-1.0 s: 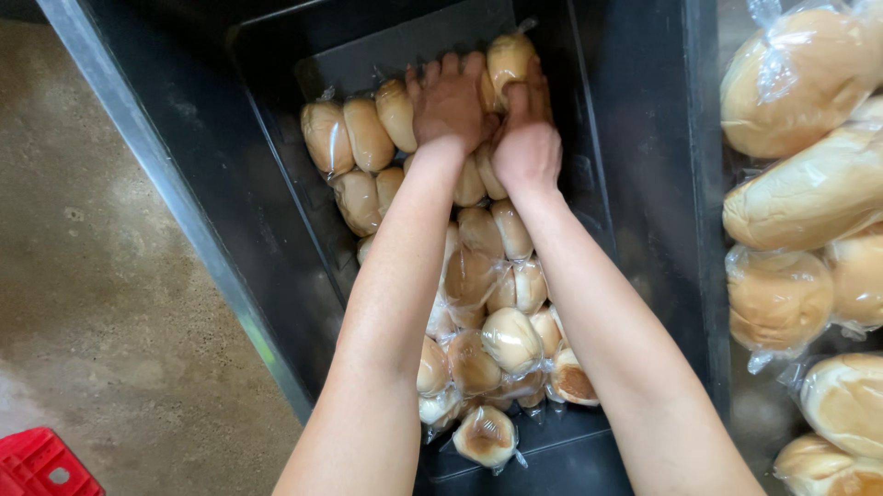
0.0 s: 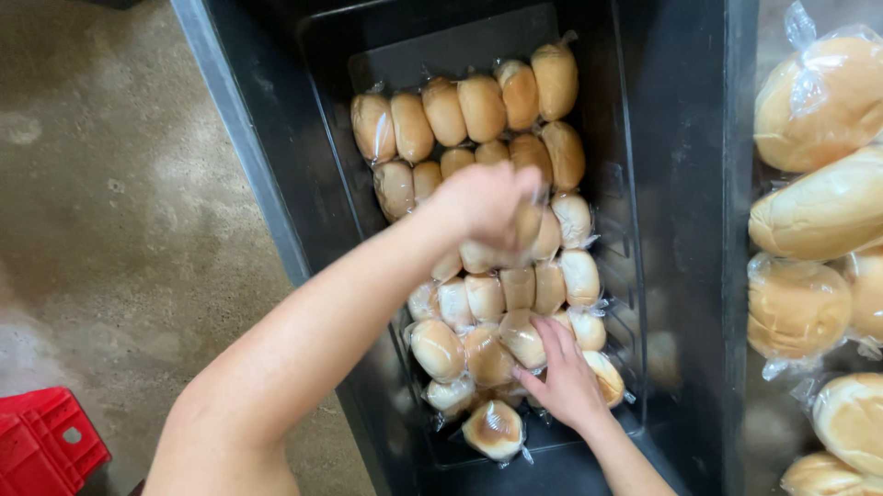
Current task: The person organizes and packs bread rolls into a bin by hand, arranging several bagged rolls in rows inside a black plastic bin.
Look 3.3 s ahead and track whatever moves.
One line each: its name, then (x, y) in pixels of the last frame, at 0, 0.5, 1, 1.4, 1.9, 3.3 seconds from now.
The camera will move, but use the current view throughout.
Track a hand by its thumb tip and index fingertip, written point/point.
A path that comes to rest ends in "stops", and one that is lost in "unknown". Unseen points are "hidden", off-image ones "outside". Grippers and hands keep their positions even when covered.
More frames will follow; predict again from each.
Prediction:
bagged bread roll: (521, 229) (411, 88) (392, 82) (357, 81) (364, 71) (364, 71)
bagged pale bread roll: (521, 338) (552, 271) (433, 65) (424, 55) stops
bagged bread roll: (436, 350) (436, 350) (436, 350) (436, 350) (482, 316) (501, 17)
bagged bread roll: (486, 355) (486, 355) (486, 355) (486, 355) (493, 385) outside
left hand: (505, 238)/(517, 190) (416, 53)/(375, 42) (391, 98)/(399, 78) (402, 113)/(398, 73) (463, 326)/(464, 309) (494, 53)/(506, 25)
right hand: (517, 365)/(536, 319) (551, 291)/(569, 255) (470, 74)/(477, 11) (446, 166)/(455, 137) (492, 399)/(492, 343) (563, 32)/outside

